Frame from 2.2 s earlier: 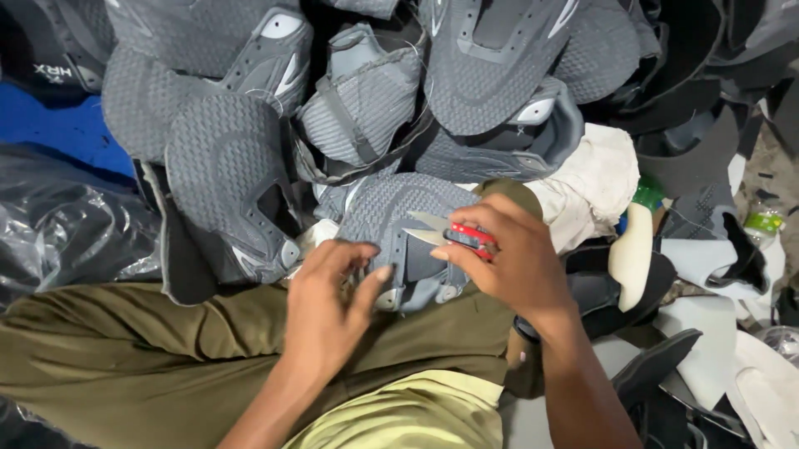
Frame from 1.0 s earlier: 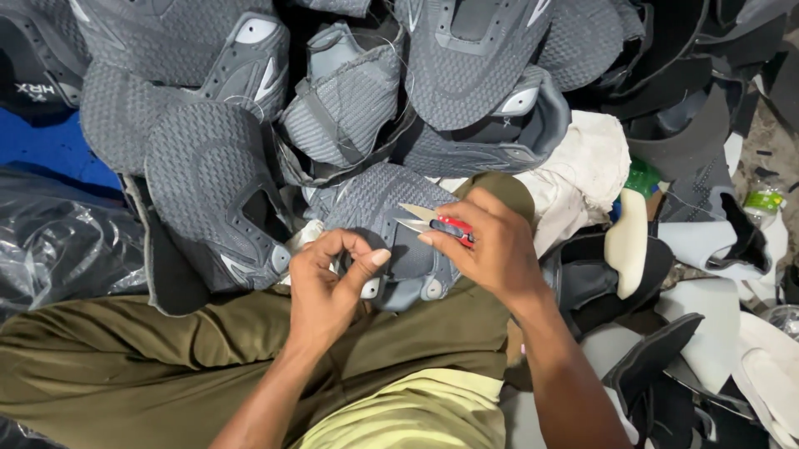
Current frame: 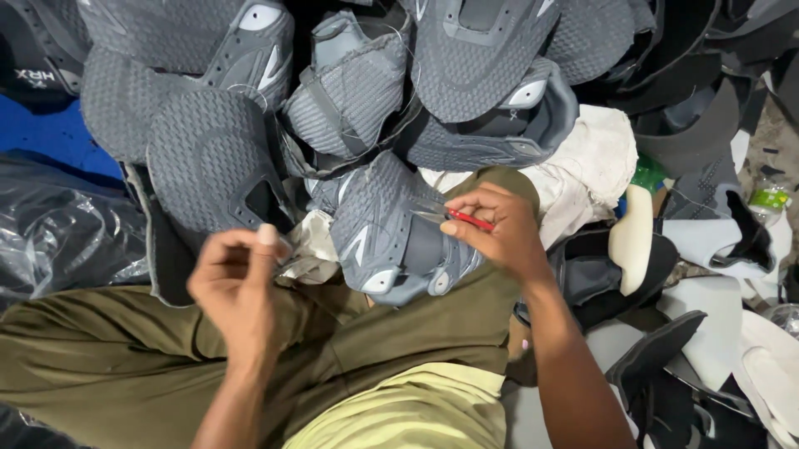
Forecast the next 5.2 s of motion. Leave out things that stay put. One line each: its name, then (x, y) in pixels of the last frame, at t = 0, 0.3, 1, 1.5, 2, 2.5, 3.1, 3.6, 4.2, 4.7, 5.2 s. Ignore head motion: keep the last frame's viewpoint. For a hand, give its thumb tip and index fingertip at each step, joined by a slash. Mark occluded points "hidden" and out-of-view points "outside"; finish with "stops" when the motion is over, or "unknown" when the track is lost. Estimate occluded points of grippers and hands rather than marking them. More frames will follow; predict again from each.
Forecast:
red-handled thread snips: (454, 216) (458, 214) (458, 215) (444, 227) (456, 220) (463, 217) (483, 232) (445, 266) (499, 264) (457, 279) (451, 271)
grey knit shoe upper: (399, 232) (399, 229) (402, 229) (392, 228) (396, 230) (395, 230) (423, 251) (435, 246) (438, 256) (444, 253) (442, 250)
left hand: (271, 234)/(266, 240) (287, 229)/(256, 197) (362, 236)/(366, 228) (284, 235)/(276, 235) (318, 259)/(293, 221) (359, 266)/(335, 218) (405, 291)/(375, 243) (424, 290)/(381, 245) (429, 294)/(388, 248) (434, 300)/(391, 249) (434, 299)/(390, 249)
right hand: (446, 228)/(449, 212) (451, 230)/(453, 210) (449, 229)/(457, 207) (431, 246)/(445, 214) (444, 235)/(454, 212) (449, 229)/(458, 210) (465, 245)/(480, 218) (432, 282)/(455, 248) (481, 282)/(510, 245) (444, 298)/(471, 261) (438, 291)/(462, 254)

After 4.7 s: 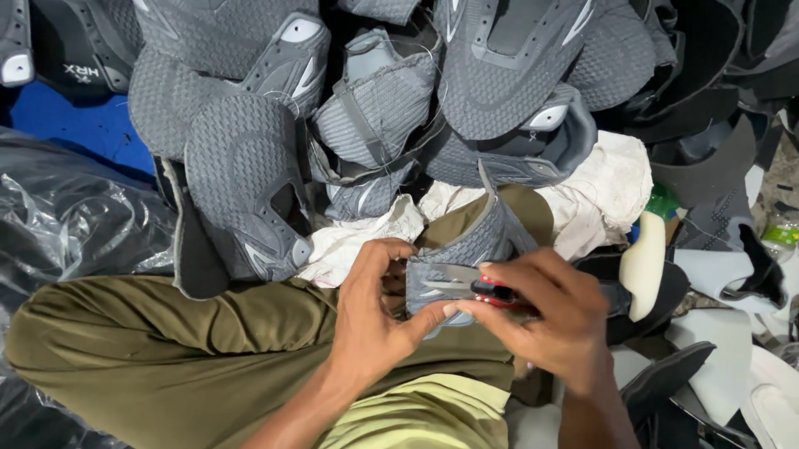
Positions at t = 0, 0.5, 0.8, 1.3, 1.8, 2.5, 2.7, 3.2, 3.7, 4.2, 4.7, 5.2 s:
red-handled thread snips: (477, 287) (471, 280) (466, 280) (519, 239) (491, 230) (479, 247) (477, 249) (473, 261) (471, 254) (455, 269) (427, 335) (363, 415)
grey knit shoe upper: (464, 262) (462, 259) (462, 254) (462, 268) (463, 282) (447, 292) (448, 294) (446, 300) (442, 296) (431, 297) (418, 297) (400, 323)
left hand: (453, 307)/(413, 256) (453, 306)/(412, 255) (450, 304)/(410, 256) (451, 302)/(415, 254) (438, 293)/(420, 259) (378, 239)/(389, 252) (391, 235)/(402, 239) (282, 198)/(247, 184) (366, 248)/(382, 258) (330, 232)/(341, 250) (298, 212)/(307, 230) (151, 169)/(167, 193)
right hand: (463, 305)/(492, 270) (457, 299)/(483, 263) (457, 295)/(479, 266) (497, 257)/(520, 219) (467, 258)/(476, 207) (455, 274)/(471, 233) (453, 278)/(470, 235) (450, 287)/(468, 246) (446, 282)/(465, 242) (432, 292)/(453, 253) (419, 327)/(434, 318) (377, 401)/(389, 390)

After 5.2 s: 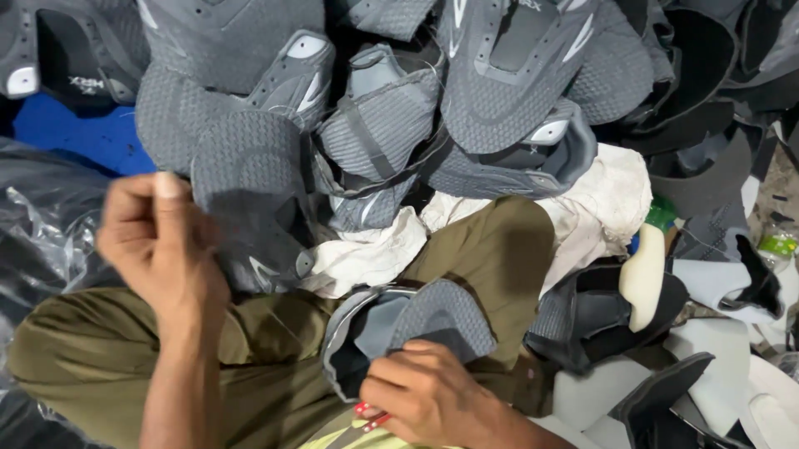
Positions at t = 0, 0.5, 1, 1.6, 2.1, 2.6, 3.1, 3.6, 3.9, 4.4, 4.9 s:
red-handled thread snips: (365, 422) (457, 353) (461, 362) (495, 290) (494, 266) (460, 305) (447, 308) (450, 293) (484, 282) (449, 308) (459, 293)
grey knit shoe upper: (402, 331) (423, 305) (425, 302) (405, 221) (415, 259) (412, 249) (402, 250) (393, 250) (389, 239) (406, 254) (403, 256)
left hand: (163, 177)/(177, 201) (97, 193)/(96, 208) (361, 287)/(357, 266) (398, 316)/(365, 218) (410, 366)/(407, 293) (392, 344)/(396, 290) (384, 326)/(386, 285) (363, 306)/(364, 258) (358, 317)/(359, 261) (372, 330)/(379, 281) (368, 322)/(378, 286)
right hand: (378, 408)/(390, 397) (457, 343)/(466, 332) (451, 349)/(468, 340) (472, 293)/(474, 295) (453, 298)/(453, 269) (425, 333)/(446, 306) (423, 322)/(451, 309) (427, 297)/(439, 295) (455, 272)/(457, 276) (432, 310)/(433, 297) (426, 308)/(429, 300)

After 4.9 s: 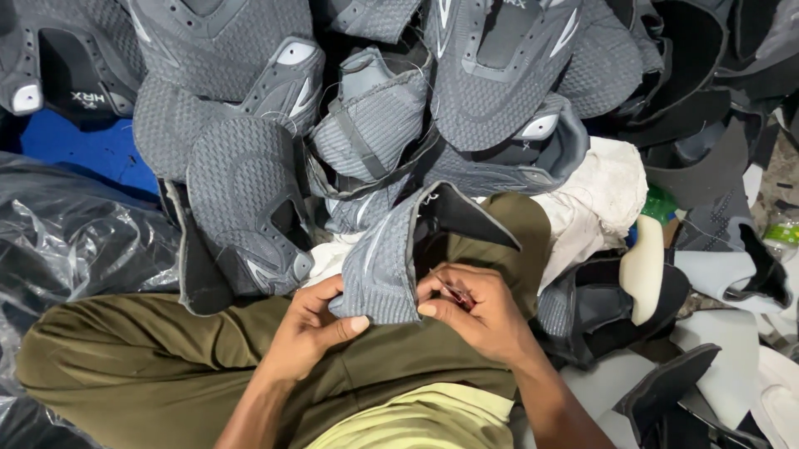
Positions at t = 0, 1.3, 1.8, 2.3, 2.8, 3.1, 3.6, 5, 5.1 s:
red-handled thread snips: (456, 292) (472, 277) (468, 257) (472, 269) (482, 255) (499, 266) (504, 251) (485, 222) (484, 227)
grey knit shoe upper: (399, 257) (408, 260) (411, 265) (410, 270) (404, 279) (396, 288) (407, 303) (421, 292) (420, 295)
left hand: (367, 324)/(376, 288) (378, 324)/(382, 302) (386, 332)/(396, 303) (387, 326)/(379, 286) (380, 317)/(375, 301) (343, 289)/(345, 302) (345, 283)/(363, 293) (380, 267)/(377, 230) (390, 252)/(389, 222)
right hand: (423, 307)/(426, 300) (438, 284)/(443, 290) (440, 279)/(437, 277) (427, 291)/(449, 289) (436, 281)/(448, 272) (447, 254)/(465, 227) (463, 249)/(483, 246) (454, 234)/(473, 232) (453, 235)/(471, 236)

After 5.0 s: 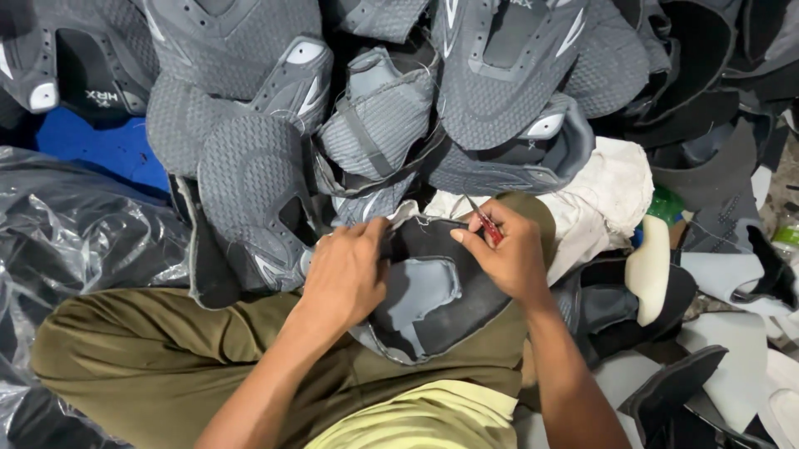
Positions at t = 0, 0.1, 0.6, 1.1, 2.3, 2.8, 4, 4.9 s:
red-handled thread snips: (486, 223) (485, 228) (475, 226) (471, 229) (445, 253) (442, 252) (431, 247) (429, 246)
left hand: (382, 267)/(379, 231) (391, 252)/(391, 223) (395, 236)/(405, 226) (412, 237)/(406, 225) (398, 218)/(388, 224) (396, 223)/(387, 229) stops
right hand: (455, 235)/(474, 233) (454, 236)/(472, 237) (453, 224)/(461, 221) (447, 227)/(455, 221) (429, 266)/(446, 249) (424, 270)/(443, 248) (410, 262)/(436, 245) (407, 261)/(435, 247)

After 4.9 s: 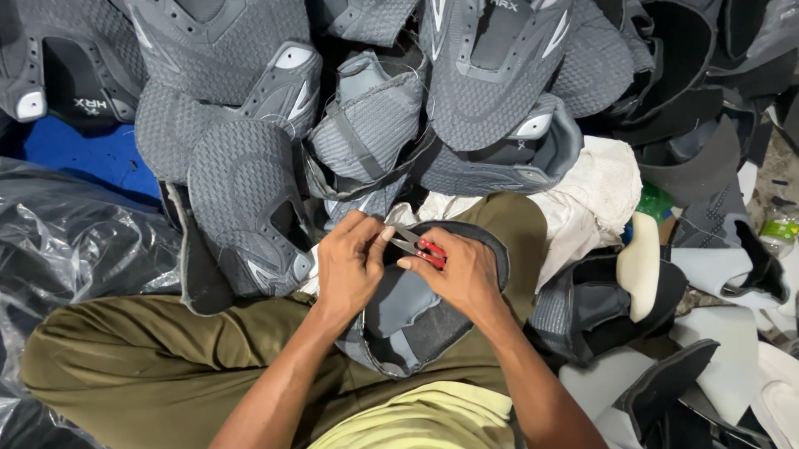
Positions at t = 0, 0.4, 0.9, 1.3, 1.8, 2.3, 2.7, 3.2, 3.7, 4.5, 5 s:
red-handled thread snips: (422, 248) (420, 251) (421, 247) (423, 243) (423, 247) (422, 246) (423, 247) (462, 246) (469, 226) stops
left hand: (389, 228)/(378, 237) (388, 228)/(379, 236) (389, 228)/(378, 235) (390, 230)/(381, 234) (390, 231)/(382, 235) (389, 232)/(382, 236) (388, 231)/(381, 236) (361, 216)/(357, 225) (360, 236)/(360, 212) (394, 250)/(390, 229) (404, 239)/(400, 233)
right hand: (400, 264)/(428, 249) (400, 266)/(426, 251) (399, 260)/(427, 249) (400, 255)/(427, 244) (404, 255)/(428, 248) (402, 256)/(427, 247) (407, 252)/(430, 253) (426, 247)/(441, 248) (448, 227)/(457, 225) stops

